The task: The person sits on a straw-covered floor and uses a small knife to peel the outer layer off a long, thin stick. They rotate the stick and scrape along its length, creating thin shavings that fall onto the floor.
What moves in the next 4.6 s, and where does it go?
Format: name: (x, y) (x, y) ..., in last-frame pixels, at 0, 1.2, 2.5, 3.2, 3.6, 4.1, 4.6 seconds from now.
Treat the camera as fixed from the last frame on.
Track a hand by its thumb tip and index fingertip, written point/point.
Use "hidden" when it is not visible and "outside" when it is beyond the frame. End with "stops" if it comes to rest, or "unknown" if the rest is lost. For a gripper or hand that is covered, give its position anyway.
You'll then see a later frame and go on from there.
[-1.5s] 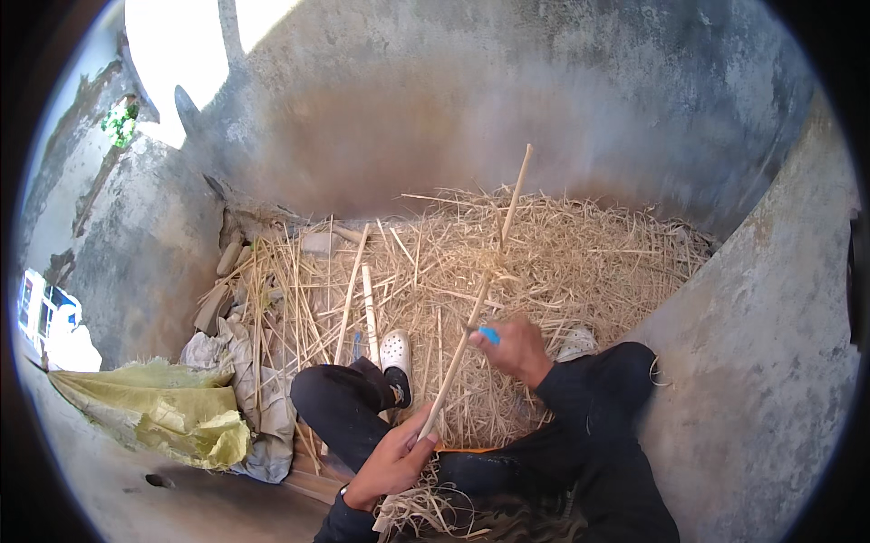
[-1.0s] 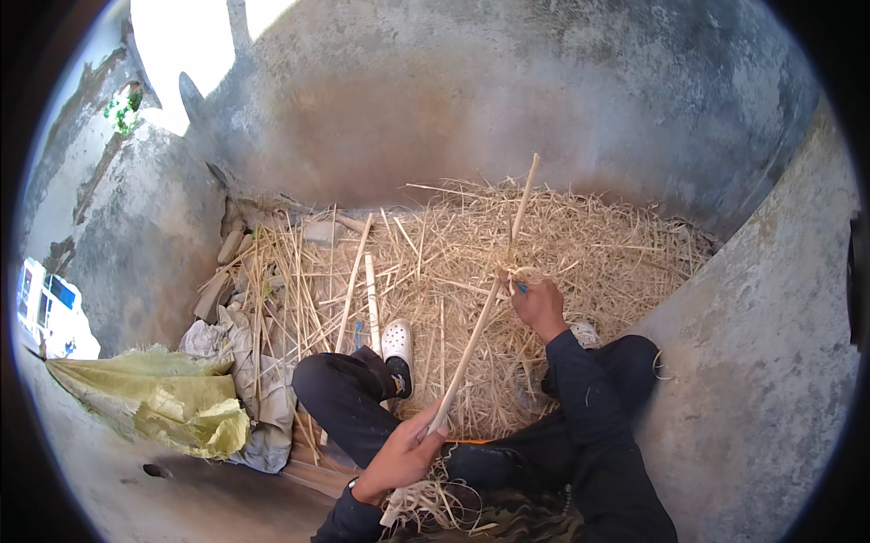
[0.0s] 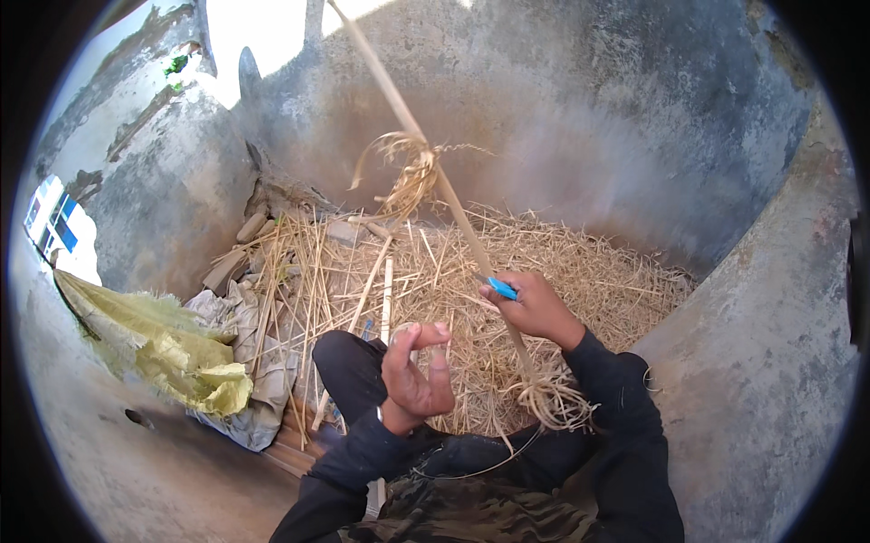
long bamboo strip: (457, 210) (485, 313) (484, 313) (473, 333) (472, 342) (483, 346) (477, 325)
small blue-handled knife: (500, 288) (538, 290) (521, 283) (504, 306) (508, 297) (536, 274) (499, 311)
left hand: (433, 345)/(417, 318) (468, 353)/(450, 359) (478, 327)/(489, 329) (471, 359)/(471, 341) (469, 371)/(468, 350) (473, 372)/(482, 362) (467, 351)/(477, 342)
right hand: (485, 294)/(499, 301) (507, 286)/(509, 299) (509, 285)/(519, 298) (492, 308)/(517, 316) (495, 302)/(520, 301) (537, 255)/(540, 295) (484, 318)/(511, 320)

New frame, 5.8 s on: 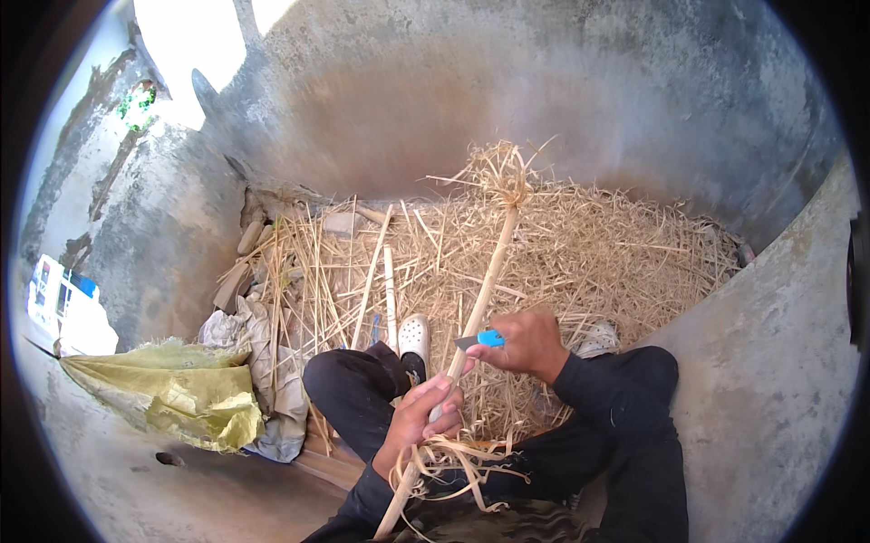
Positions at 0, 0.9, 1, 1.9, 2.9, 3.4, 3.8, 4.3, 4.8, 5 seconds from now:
long bamboo strip: (461, 354) (478, 366) (470, 362) (469, 360) (465, 350) (470, 355) (489, 363) (467, 346) stops
small blue-handled knife: (488, 339) (556, 229) (554, 237) (529, 273) (495, 346) (501, 342) (579, 217) (502, 327) (497, 333) (516, 294)
left hand: (444, 380)/(467, 363) (458, 399)/(477, 381) (449, 396)/(471, 378) (452, 385)/(477, 371) (446, 371)/(468, 383) (447, 381)/(465, 395) (460, 393)/(483, 408) (447, 368)/(473, 377) stops
right hand: (470, 346)/(509, 331) (538, 220)/(562, 248) (531, 230)/(552, 261) (505, 279)/(542, 281) (475, 360)/(516, 342) (481, 348)/(519, 334) (551, 219)/(582, 237) (478, 344)/(519, 329) (475, 350)/(518, 329) (493, 301)/(533, 299)

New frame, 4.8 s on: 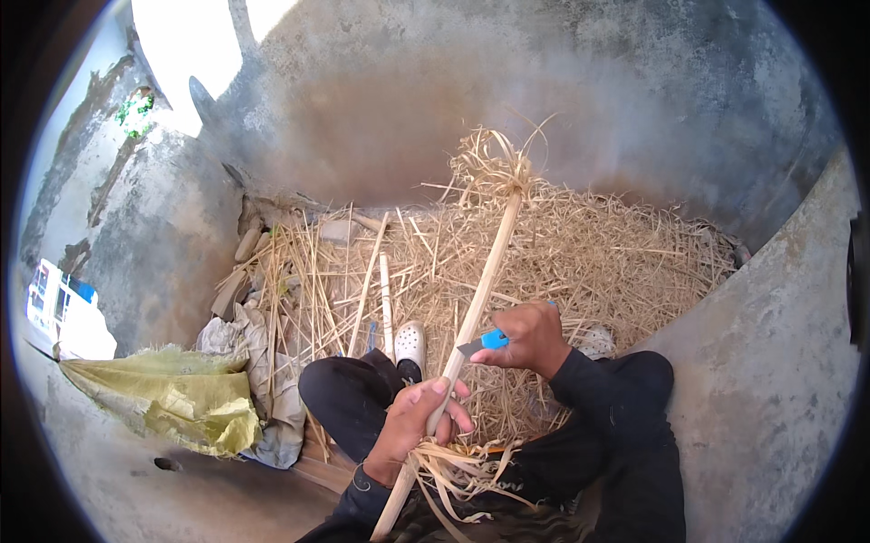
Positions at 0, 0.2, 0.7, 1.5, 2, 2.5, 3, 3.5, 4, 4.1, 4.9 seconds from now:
long bamboo strip: (458, 354) (458, 352) (451, 366) (459, 363) (481, 374) (458, 367) (470, 376) (467, 367) (459, 369) (456, 369) (465, 378)
small blue-handled knife: (491, 341) (510, 302) (537, 263) (510, 314) (568, 235) (497, 332) (534, 277) (516, 298) (531, 295) (493, 359) (501, 342)
left hand: (441, 380)/(466, 390) (442, 377)/(467, 388) (433, 394)/(459, 401) (442, 383)/(468, 392) (463, 401)/(486, 411) (446, 390)/(468, 389) (457, 399)/(479, 397) (454, 400)/(476, 398) (447, 397)/(464, 384) (449, 395)/(458, 371) (460, 415)/(464, 383)
right hand: (468, 358)/(512, 337) (486, 309)/(527, 307) (514, 259)/(544, 281) (484, 332)/(533, 317) (551, 224)/(572, 250) (475, 346)/(518, 339) (505, 285)/(542, 298) (491, 306)/(534, 307) (506, 295)/(535, 311) (479, 360)/(514, 351) (485, 341)/(515, 337)

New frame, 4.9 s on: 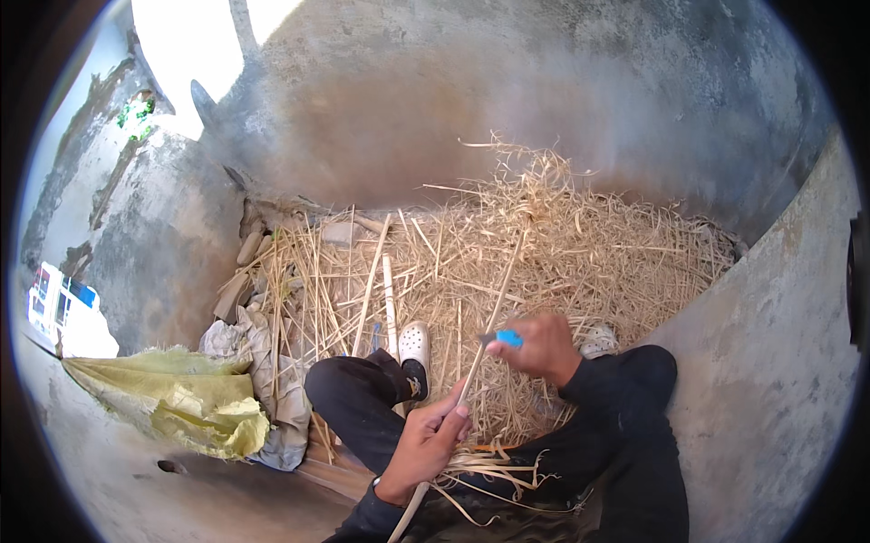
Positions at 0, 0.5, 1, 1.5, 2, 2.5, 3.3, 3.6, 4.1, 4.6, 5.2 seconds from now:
long bamboo strip: (472, 373) (476, 381) (463, 365) (471, 365) (469, 368) (466, 359) (478, 369) (468, 366) (469, 354) (487, 381) (468, 370)
small blue-handled knife: (506, 338) (559, 251) (504, 318) (523, 290) (553, 253) (502, 335) (551, 251) (547, 262) (494, 350) (569, 250) (496, 355)
left hand: (467, 410)/(470, 379) (467, 408)/(474, 382) (448, 391)/(471, 373) (451, 393)/(477, 376) (448, 395)/(473, 379) (446, 390)/(471, 372) (458, 403)/(483, 387) (445, 395)/(472, 380) (449, 388)/(471, 372) (467, 416)/(485, 400) (452, 394)/(472, 376)
right hand: (491, 336)/(519, 333) (535, 248)/(562, 269) (483, 333)/(520, 331) (500, 301)/(539, 299) (531, 244)/(555, 272) (482, 345)/(518, 338) (530, 258)/(562, 267) (523, 261)/(550, 281) (475, 363)/(513, 353) (543, 252)/(551, 261) (480, 357)/(519, 346)

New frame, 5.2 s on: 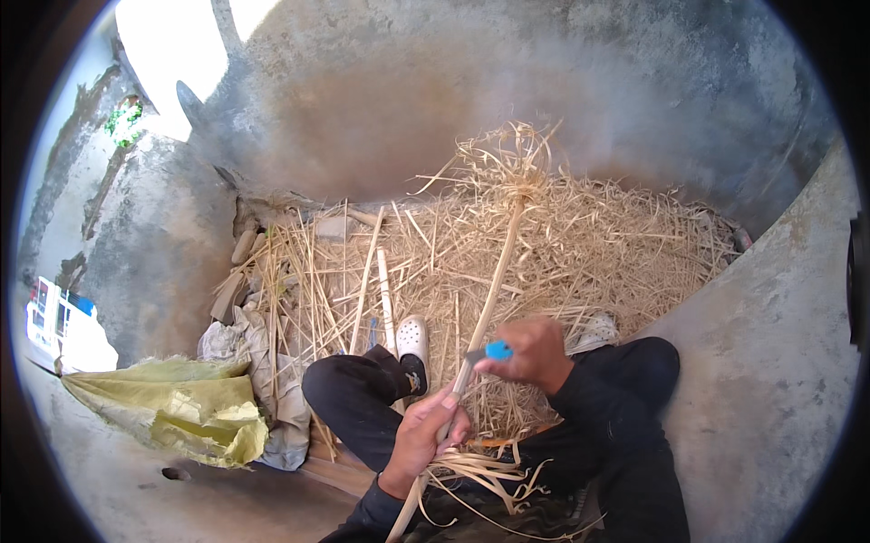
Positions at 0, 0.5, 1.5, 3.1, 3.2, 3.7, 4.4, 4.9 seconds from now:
long bamboo strip: (466, 368) (476, 370) (467, 362) (463, 354) (462, 354) (481, 373) (466, 361) (487, 373)
small blue-handled knife: (495, 352) (531, 284) (499, 329) (516, 283) (510, 300) (551, 245) (504, 315) (554, 241)
left hand: (450, 393)/(470, 373) (455, 401)/(473, 376) (454, 398)/(464, 367) (441, 392)/(470, 364) (441, 391)/(469, 363) (454, 405)/(482, 379) (451, 400)/(475, 373) (467, 414)/(492, 387)
right hand: (478, 354)/(518, 341) (499, 299)/(537, 302) (481, 340)/(517, 330) (483, 314)/(519, 312) (480, 324)/(515, 320) (513, 262)/(537, 274) (479, 336)/(519, 322) (530, 243)/(556, 252)

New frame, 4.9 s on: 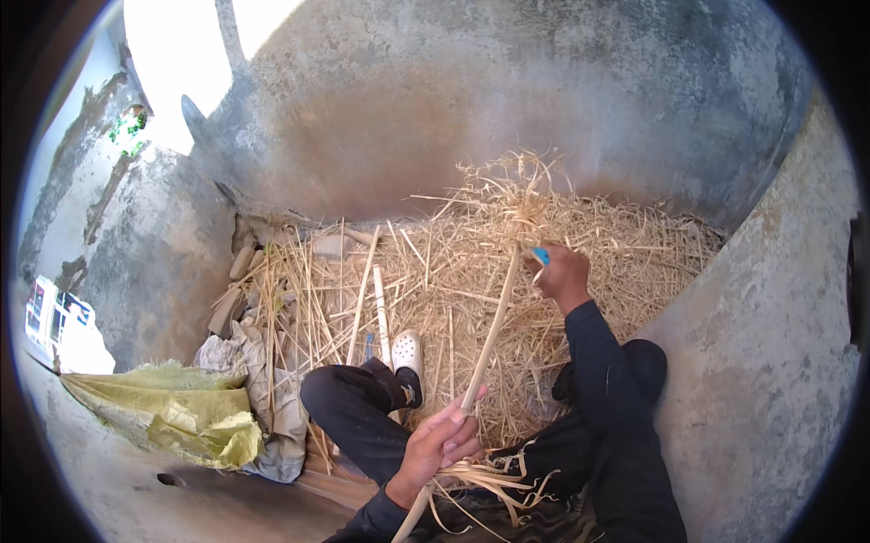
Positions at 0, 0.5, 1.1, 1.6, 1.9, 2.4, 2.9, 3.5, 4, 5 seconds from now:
long bamboo strip: (477, 376) (451, 366) (448, 371) (465, 378) (451, 365) (453, 366) (473, 379) (471, 383) (462, 367) (311, 224)
small blue-handled knife: (540, 255) (480, 355) (488, 338) (540, 255) (482, 350) (486, 348) (549, 252) (532, 271) (486, 352) (651, 412)
left hand: (458, 414)/(482, 390) (438, 398)/(456, 374) (446, 407)/(449, 375) (454, 417)/(459, 388) (433, 398)/(459, 376) (434, 406)/(461, 382) (449, 415)/(477, 394) (449, 414)/(471, 392) (451, 408)/(457, 379) (315, 235)/(342, 226)
right hand: (517, 257)/(543, 265) (463, 360)/(499, 350) (471, 340)/(501, 334) (517, 252)/(536, 264) (464, 362)/(500, 346) (468, 351)/(505, 341) (526, 252)/(543, 265) (501, 291)/(524, 299) (468, 356)/(498, 343) (664, 404)/(638, 418)

